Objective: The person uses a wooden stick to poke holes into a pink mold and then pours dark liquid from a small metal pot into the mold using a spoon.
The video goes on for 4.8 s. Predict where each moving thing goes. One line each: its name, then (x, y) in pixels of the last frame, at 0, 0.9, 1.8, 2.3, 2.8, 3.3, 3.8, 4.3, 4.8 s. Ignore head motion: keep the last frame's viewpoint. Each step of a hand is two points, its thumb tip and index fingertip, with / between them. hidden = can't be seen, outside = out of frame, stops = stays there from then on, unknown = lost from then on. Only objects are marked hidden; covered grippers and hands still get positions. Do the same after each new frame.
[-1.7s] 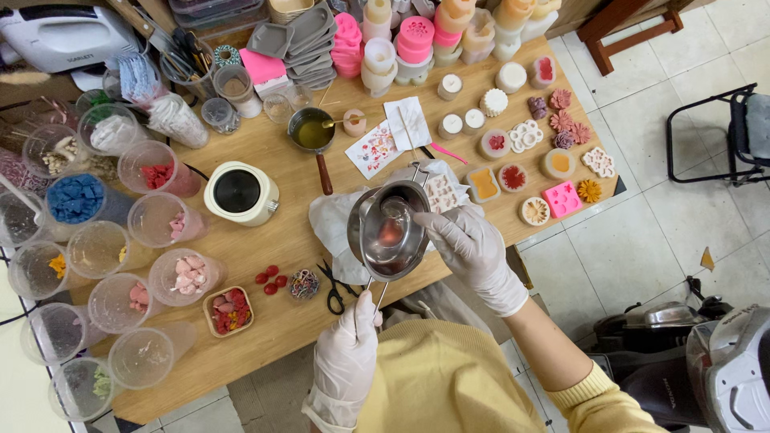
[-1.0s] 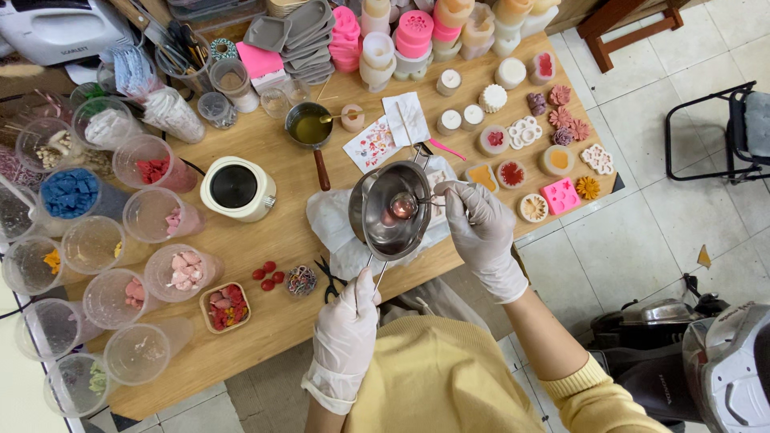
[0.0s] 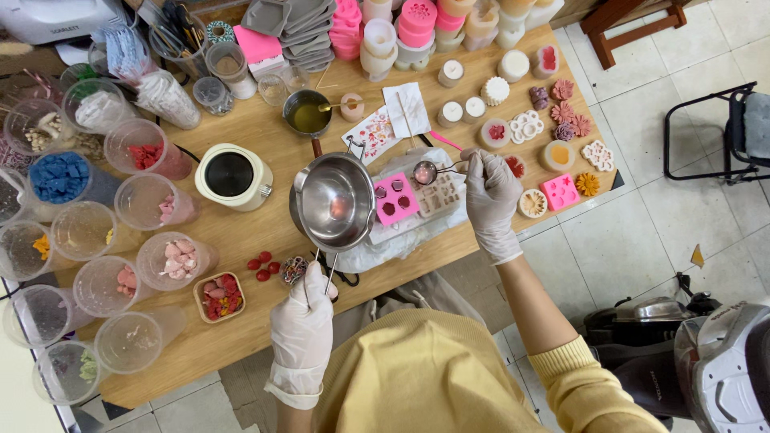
small steel melting pot: (334, 201) (326, 209) (331, 207) (382, 195) (394, 203) (389, 206) (342, 207) (336, 211) (334, 209)
small metal spoon: (438, 171) (433, 171) (440, 161) (411, 180) (410, 199) (425, 195) (454, 194) (446, 198) (444, 197)
left hand: (317, 271)/(331, 286) (309, 279)/(324, 300) (315, 274)/(331, 292) (356, 264)/(367, 283) (370, 276)/(375, 269) (364, 267)/(371, 288) (322, 273)/(333, 295) (317, 276)/(330, 294) (315, 274)/(329, 293)
right hand: (475, 156)/(469, 153) (455, 170)/(452, 163) (486, 147)/(479, 144) (449, 174)/(444, 166) (438, 198)/(436, 188) (471, 174)/(461, 173) (498, 181)/(490, 180) (472, 195)/(470, 189) (465, 201)/(465, 191)

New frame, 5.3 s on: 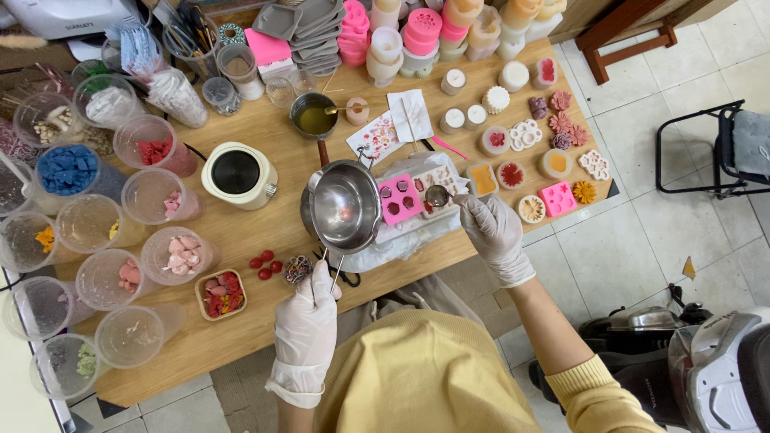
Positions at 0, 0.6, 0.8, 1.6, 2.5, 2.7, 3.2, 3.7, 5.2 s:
small steel melting pot: (343, 207) (342, 207) (343, 207) (405, 208) (360, 204) (344, 204) (344, 208) (345, 208) (373, 212)
small metal spoon: (448, 196) (447, 195) (450, 193) (425, 195) (456, 182) (457, 179) (454, 182) (448, 187) (382, 214)
left hand: (323, 269)/(335, 289) (323, 270)/(334, 288) (323, 270)/(335, 288) (377, 278)/(381, 269) (339, 268)/(344, 276) (325, 268)/(334, 283) (324, 270)/(332, 276) (324, 270)/(332, 276) (352, 277)/(359, 285)
right hand: (466, 202)/(464, 191) (464, 203)/(463, 195) (473, 197)/(473, 188) (450, 196)/(448, 188) (510, 168)/(499, 168) (496, 171)/(492, 168) (475, 189)/(474, 182) (463, 200)/(456, 191) (402, 221)/(390, 204)

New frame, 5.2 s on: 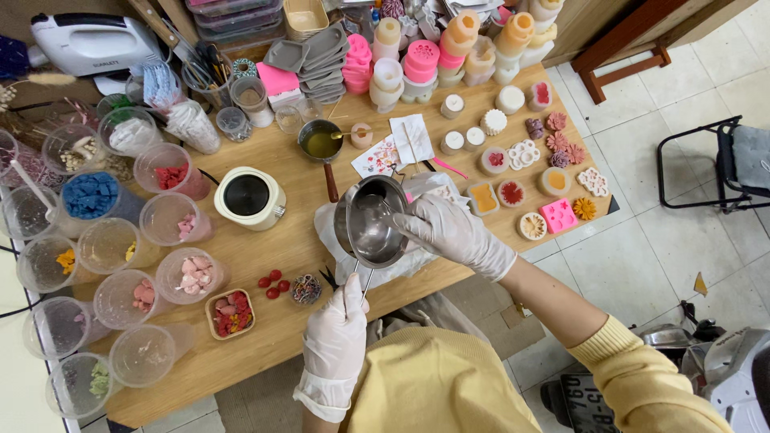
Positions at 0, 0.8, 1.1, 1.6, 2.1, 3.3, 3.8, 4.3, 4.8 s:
small steel melting pot: (374, 223) (371, 214) (327, 218) (325, 222) (326, 221) (325, 222) (333, 221) (375, 228) (373, 227)
small metal spoon: (383, 224) (408, 217) (446, 193) (447, 198) (443, 201) (441, 200) (445, 200) (399, 219) (388, 241)
left hand: (355, 285)/(362, 293) (356, 285)/(356, 287) (316, 283)/(324, 294) (314, 286)/(322, 296) (315, 287)/(321, 290) (314, 285)/(321, 289) (322, 291)/(323, 285) (357, 296)/(360, 287) (359, 296)/(359, 291)
right hand: (402, 231)/(390, 214) (441, 206)/(428, 213) (488, 194)/(477, 196) (470, 214)/(468, 206) (463, 222)/(458, 212) (456, 223)/(449, 216) (465, 219)/(460, 211) (410, 222)/(408, 214) (415, 220)/(404, 230)

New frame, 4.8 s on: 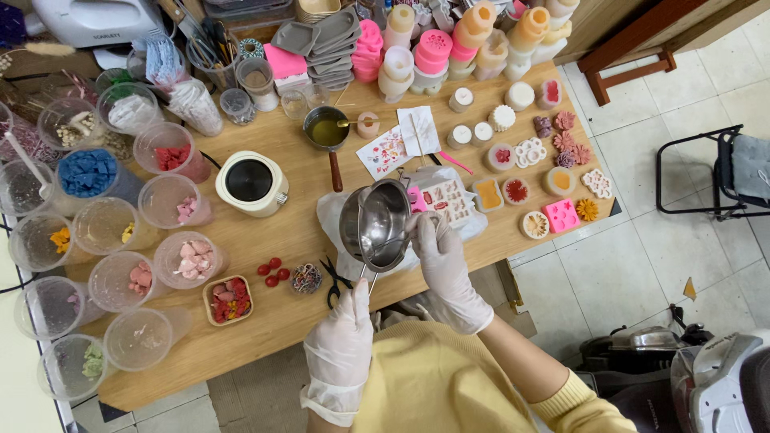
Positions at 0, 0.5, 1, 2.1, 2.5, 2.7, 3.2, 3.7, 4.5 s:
small steel melting pot: (378, 225) (344, 220) (347, 220) (349, 218) (353, 218) (365, 218) (388, 223) (360, 222) (349, 219)
small metal spoon: (392, 239) (460, 197) (456, 204) (453, 203) (459, 200) (434, 200) (407, 237) (445, 212) (452, 204)
left hand: (362, 295)/(362, 290) (330, 286)/(330, 282) (333, 285)/(333, 282) (336, 284)/(336, 283) (340, 285)/(340, 293) (348, 283)/(351, 287) (376, 287)/(372, 286) (346, 286)/(344, 292) (335, 282)/(334, 282)
right hand: (420, 219)/(409, 229) (492, 206)/(485, 204) (471, 229)/(469, 221) (465, 238)/(456, 231) (473, 235)/(468, 228) (485, 216)/(477, 213) (423, 234)/(415, 234) (491, 218)/(477, 219) (467, 236)/(461, 227)

